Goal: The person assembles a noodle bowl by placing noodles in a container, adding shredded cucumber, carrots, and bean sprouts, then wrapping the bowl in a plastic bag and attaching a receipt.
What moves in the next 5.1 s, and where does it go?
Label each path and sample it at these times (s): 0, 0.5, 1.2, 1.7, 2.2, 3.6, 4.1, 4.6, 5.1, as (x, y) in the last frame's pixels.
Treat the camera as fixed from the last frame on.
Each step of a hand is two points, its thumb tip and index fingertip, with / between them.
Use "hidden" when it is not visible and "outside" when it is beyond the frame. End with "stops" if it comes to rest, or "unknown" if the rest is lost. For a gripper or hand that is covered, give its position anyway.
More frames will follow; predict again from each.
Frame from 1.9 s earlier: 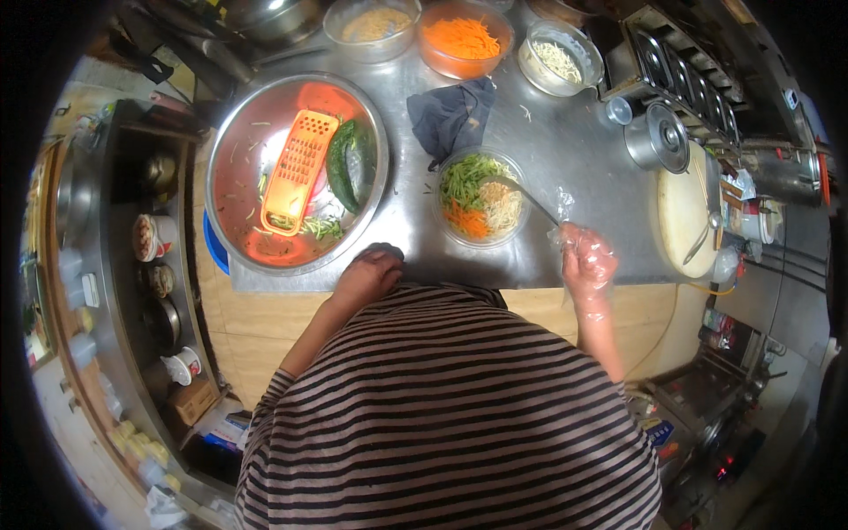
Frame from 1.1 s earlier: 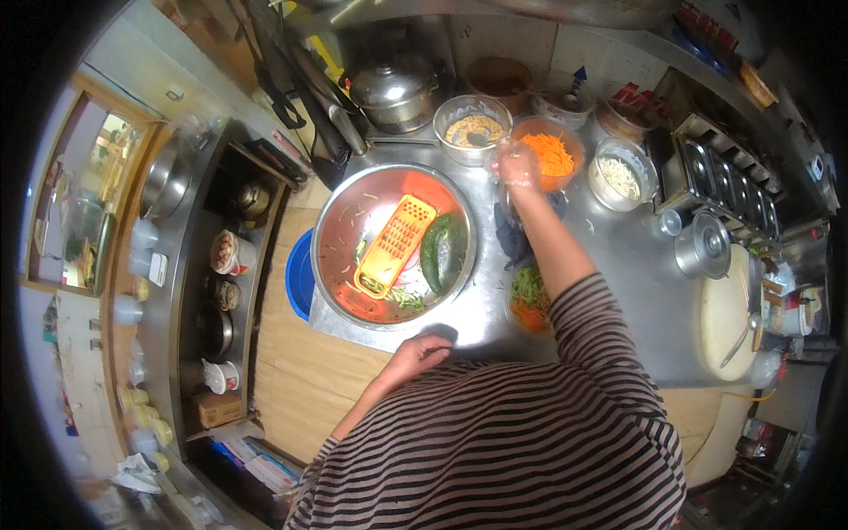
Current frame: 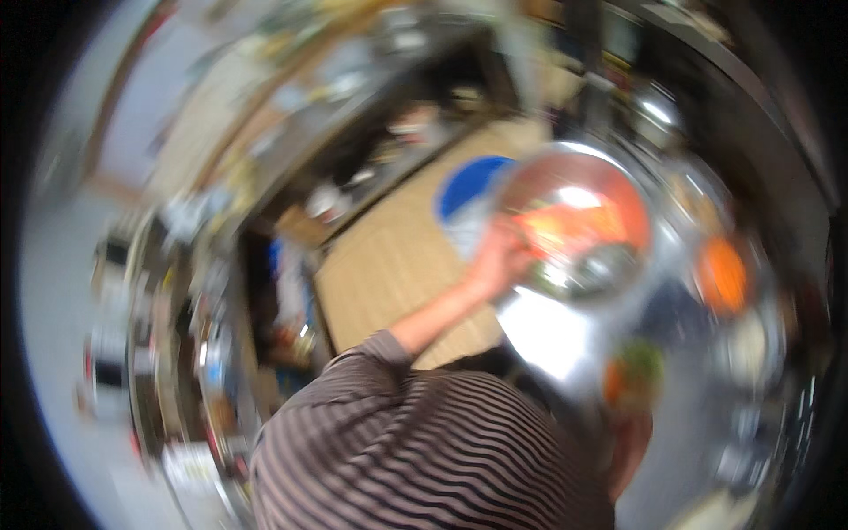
clear plastic bowl of noodles and vegetables: (633, 378) (676, 294) (279, 320) (242, 350) (236, 367) (222, 346) stops
left hand: (527, 254)/(523, 232) (445, 295)/(439, 288) (290, 336)/(306, 333) (255, 371)/(261, 367) (251, 385)/(257, 385) (243, 365)/(249, 368) (235, 361)/(238, 367) (237, 338)/(230, 355) (212, 388)/(214, 392)
right hand: (632, 390)/(629, 385) (616, 311)/(621, 307) (315, 306)/(314, 304) (250, 325)/(257, 329) (241, 339)/(237, 340) (226, 345)/(226, 346) (228, 344)/(225, 350) (231, 349)/(226, 354) (218, 337)/(216, 337)

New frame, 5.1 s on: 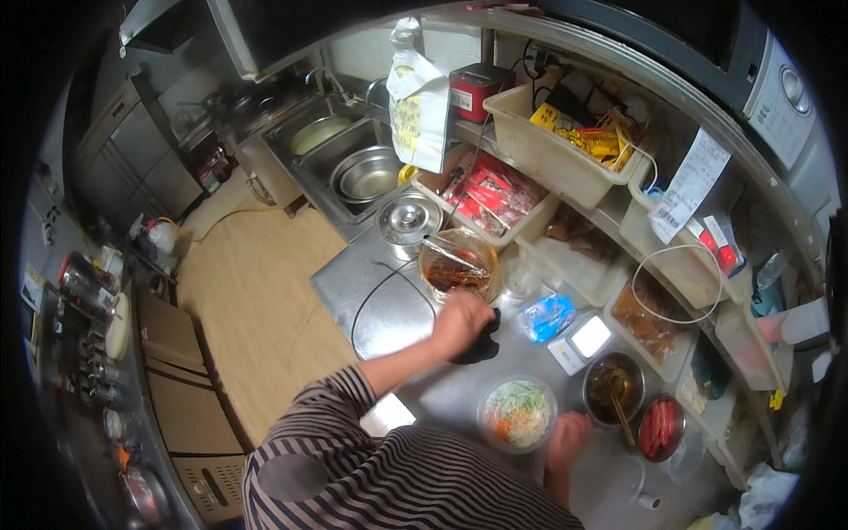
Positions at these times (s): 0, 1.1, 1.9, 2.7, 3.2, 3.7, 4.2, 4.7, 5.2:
clear plastic bowl of noodles and vegetables: (517, 415) (517, 415) (517, 415) (517, 415) (517, 415) (517, 415) (517, 415) (520, 424) (548, 463)
clear round plastic lid: (517, 412) (517, 412) (517, 412) (517, 412) (517, 412) (517, 412) (517, 412) (519, 419) (555, 464)
white plastic bag with yellow print: (417, 113) (419, 111) (500, 249) (537, 370) (497, 385) (501, 381) (536, 370) (515, 365) (569, 383)
left hand: (489, 317)/(484, 312) (431, 114)/(414, 118) (481, 318)/(477, 316) (491, 409)/(490, 391) (417, 341)/(410, 337) (471, 340)/(467, 338) (478, 357)/(489, 345) (469, 297)/(478, 306) (539, 368)/(547, 390)
right hand: (555, 422)/(563, 419) (559, 423)/(561, 420) (555, 384)/(553, 371) (513, 386)/(517, 377) (577, 397)/(575, 392) (542, 404)/(547, 381) (577, 392)/(595, 351) (538, 435)/(530, 432) (576, 478)/(566, 472)

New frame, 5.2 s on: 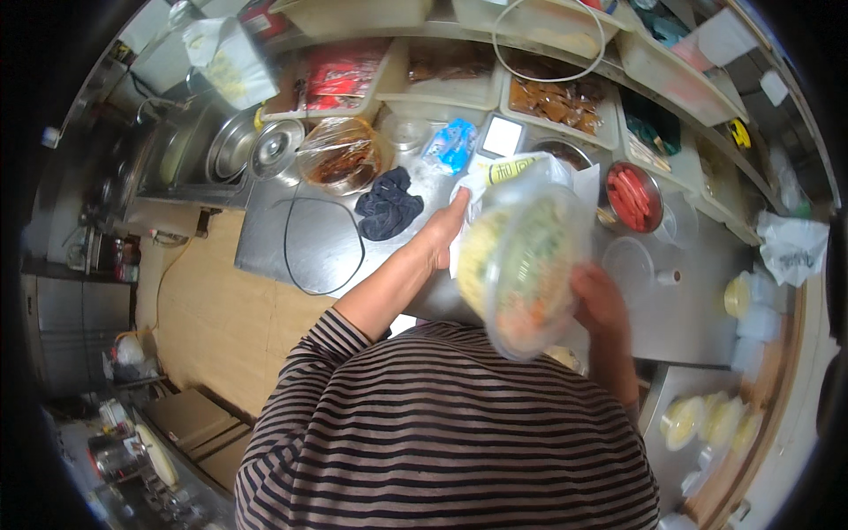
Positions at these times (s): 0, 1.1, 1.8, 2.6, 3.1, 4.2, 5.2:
clear plastic bowl of noodles and vegetables: (521, 269) (477, 238) (486, 241) (498, 218) (497, 213) (454, 235) (454, 235)
clear round plastic lid: (535, 270) (477, 235) (486, 238) (498, 215) (496, 210) (454, 233) (454, 233)
white plastic bag with yellow print: (501, 185) (478, 229) (484, 235) (515, 217) (503, 225) (495, 228) (474, 221)
left hand: (463, 188)/(488, 207) (442, 223)/(446, 229) (435, 229)/(437, 228) (447, 202)/(449, 193) (467, 222)/(463, 171) (413, 194)/(396, 145) (395, 196)/(384, 166)
right hand: (571, 277)/(558, 277) (519, 236)/(525, 239) (533, 263)/(537, 261) (587, 212)/(589, 210) (546, 226)/(545, 210) (544, 235)/(548, 236) (632, 157)/(631, 157)

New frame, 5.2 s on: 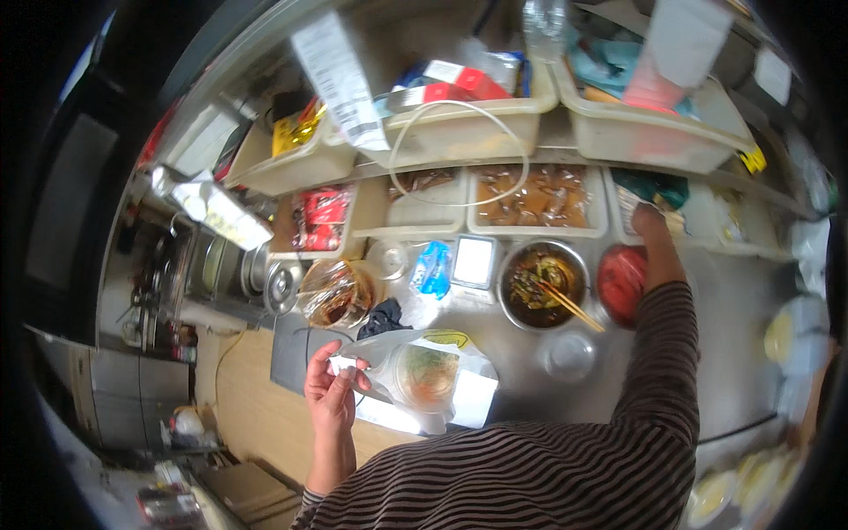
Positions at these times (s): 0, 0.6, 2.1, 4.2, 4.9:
white plastic bag with yellow print: (424, 379) (423, 378) (386, 364) (389, 411) (388, 411)
wrapped disposable chopsticks: hidden (648, 194) (420, 206) (428, 356) (431, 352)
left hand: (345, 372)/(335, 344) (346, 372)/(337, 347) (339, 376)/(333, 349) (356, 418)/(326, 354) (362, 418)/(329, 349)
right hand: (638, 212)/(638, 211) (639, 193)/(641, 192) (429, 206)/(419, 200) (469, 392)/(477, 380) (451, 356)/(455, 343)

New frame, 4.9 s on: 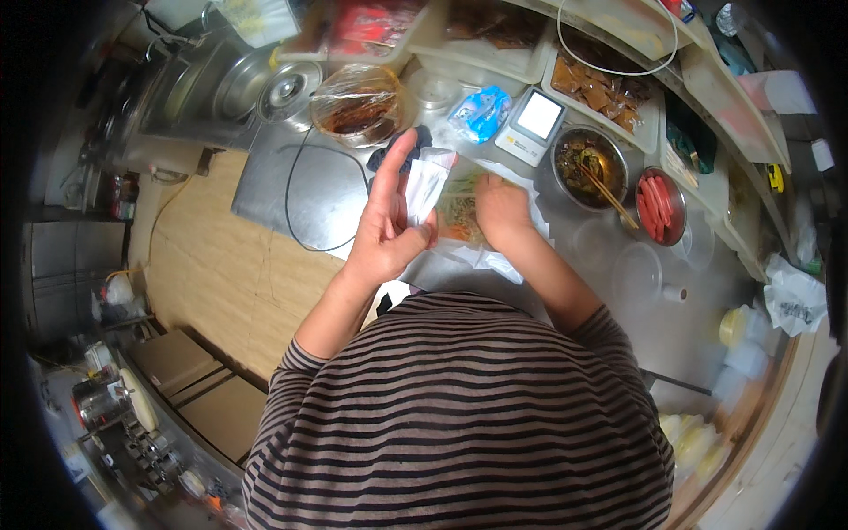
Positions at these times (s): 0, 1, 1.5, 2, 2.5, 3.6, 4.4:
white plastic bag with yellow print: (469, 228) (488, 221) (504, 227) (502, 234) (489, 228) (496, 228) (492, 220)
wrapped disposable chopsticks: (462, 193) (489, 201) (489, 201) hidden hidden hidden hidden
left hand: (424, 234)/(404, 132) (410, 233)/(390, 145) (419, 216)/(433, 150) (485, 215)/(490, 152) (439, 176)/(445, 157) (437, 165)/(445, 161) (454, 171)/(447, 156)
right hand: (483, 204)/(491, 191) (557, 251)/(580, 215) (565, 231)/(568, 172) (488, 204)/(513, 131) (502, 203)/(503, 183) (526, 221)/(513, 201) (484, 238)/(502, 245)

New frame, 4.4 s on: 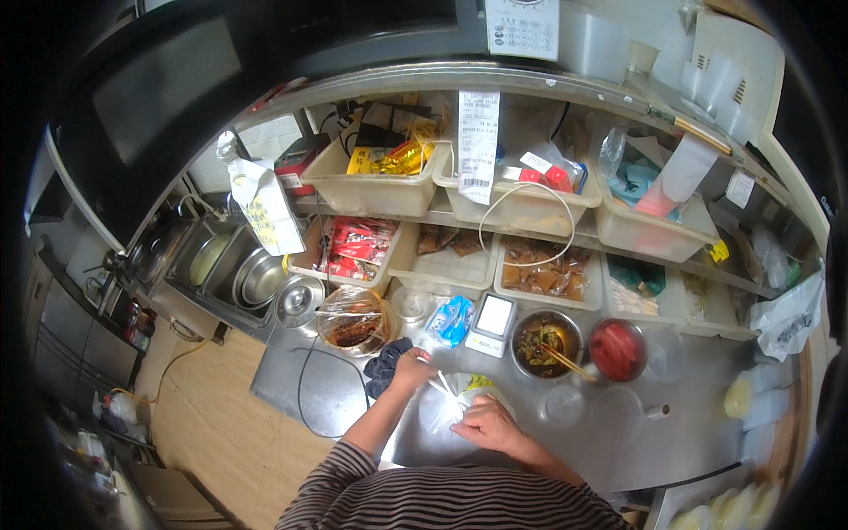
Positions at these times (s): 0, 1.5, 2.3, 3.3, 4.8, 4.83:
printed paper receipt: (477, 146) (478, 166) (466, 294) (459, 311) (471, 318) (472, 318)
left hand: (435, 371)/(428, 359) (383, 417)/(385, 412) (451, 355)/(456, 350) (452, 373)/(458, 372) (463, 384)/(468, 381) (463, 384)/(468, 381)
right hand: (456, 423)/(473, 426) (478, 179)/(478, 164) (467, 314)/(467, 290) (462, 327)/(464, 300) (469, 319)/(464, 306) (471, 318)/(465, 306)

